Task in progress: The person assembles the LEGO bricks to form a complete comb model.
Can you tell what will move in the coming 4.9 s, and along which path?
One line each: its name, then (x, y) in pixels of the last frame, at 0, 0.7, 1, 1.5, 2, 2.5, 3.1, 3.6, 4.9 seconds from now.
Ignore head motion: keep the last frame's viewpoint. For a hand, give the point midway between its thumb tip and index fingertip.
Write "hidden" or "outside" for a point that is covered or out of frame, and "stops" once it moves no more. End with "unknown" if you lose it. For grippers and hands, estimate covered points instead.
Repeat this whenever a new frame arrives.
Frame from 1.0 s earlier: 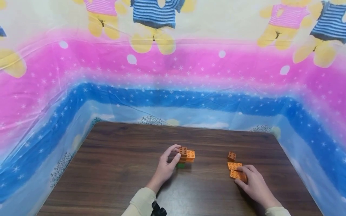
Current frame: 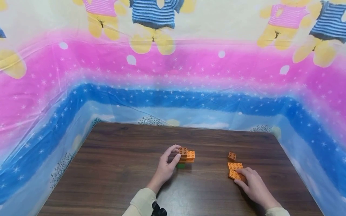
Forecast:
flat orange 2x4 LEGO plate: (236, 175) (233, 171) (231, 169) (225, 166) (217, 161) (207, 154) (198, 151) (191, 151) (188, 150)
right hand: (228, 172) (225, 167) (222, 165) (217, 162) (209, 158) (200, 151) (192, 149) (186, 149) (183, 148)

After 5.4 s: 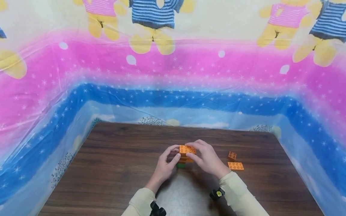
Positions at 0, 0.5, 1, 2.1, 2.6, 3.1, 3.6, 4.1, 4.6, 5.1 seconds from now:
right hand: (182, 148) (182, 147) (182, 148) (182, 148) (182, 148) (182, 148) (185, 146) (201, 145) (213, 146) (222, 149)

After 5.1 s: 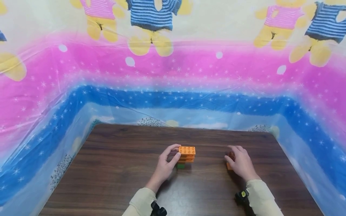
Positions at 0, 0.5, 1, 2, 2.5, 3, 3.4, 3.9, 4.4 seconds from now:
small brown 2x2 LEGO brick: (231, 155) (231, 155) (231, 155) (227, 150) (218, 147) (210, 147) (205, 145) (198, 145) (191, 145)
right hand: (221, 150) (223, 152) (223, 152) (219, 147) (211, 146) (203, 144) (198, 143) (191, 143) (185, 144)

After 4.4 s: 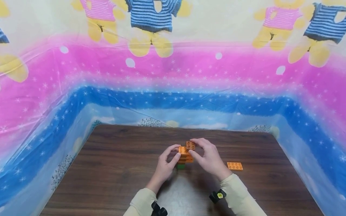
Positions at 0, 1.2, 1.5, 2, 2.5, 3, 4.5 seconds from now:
small brown 2x2 LEGO brick: (190, 145) (184, 147) stops
right hand: (185, 144) (179, 146) stops

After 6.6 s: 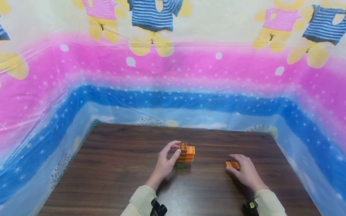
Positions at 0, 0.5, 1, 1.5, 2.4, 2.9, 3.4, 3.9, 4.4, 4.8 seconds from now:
flat orange 2x4 LEGO plate: (233, 165) (233, 165) (233, 165) (233, 165) (232, 162) (228, 160) (220, 155) (214, 151) (204, 146) (195, 144)
right hand: (222, 158) (226, 162) (226, 163) (227, 163) (225, 160) (221, 157) (214, 153) (208, 149) (199, 144) (189, 143)

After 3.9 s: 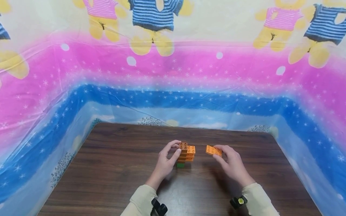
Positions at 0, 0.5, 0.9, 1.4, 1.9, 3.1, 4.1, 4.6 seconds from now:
flat orange 2x4 LEGO plate: (214, 151) (204, 146) (195, 144) (189, 144) stops
right hand: (208, 149) (199, 144) (190, 143) (184, 143) stops

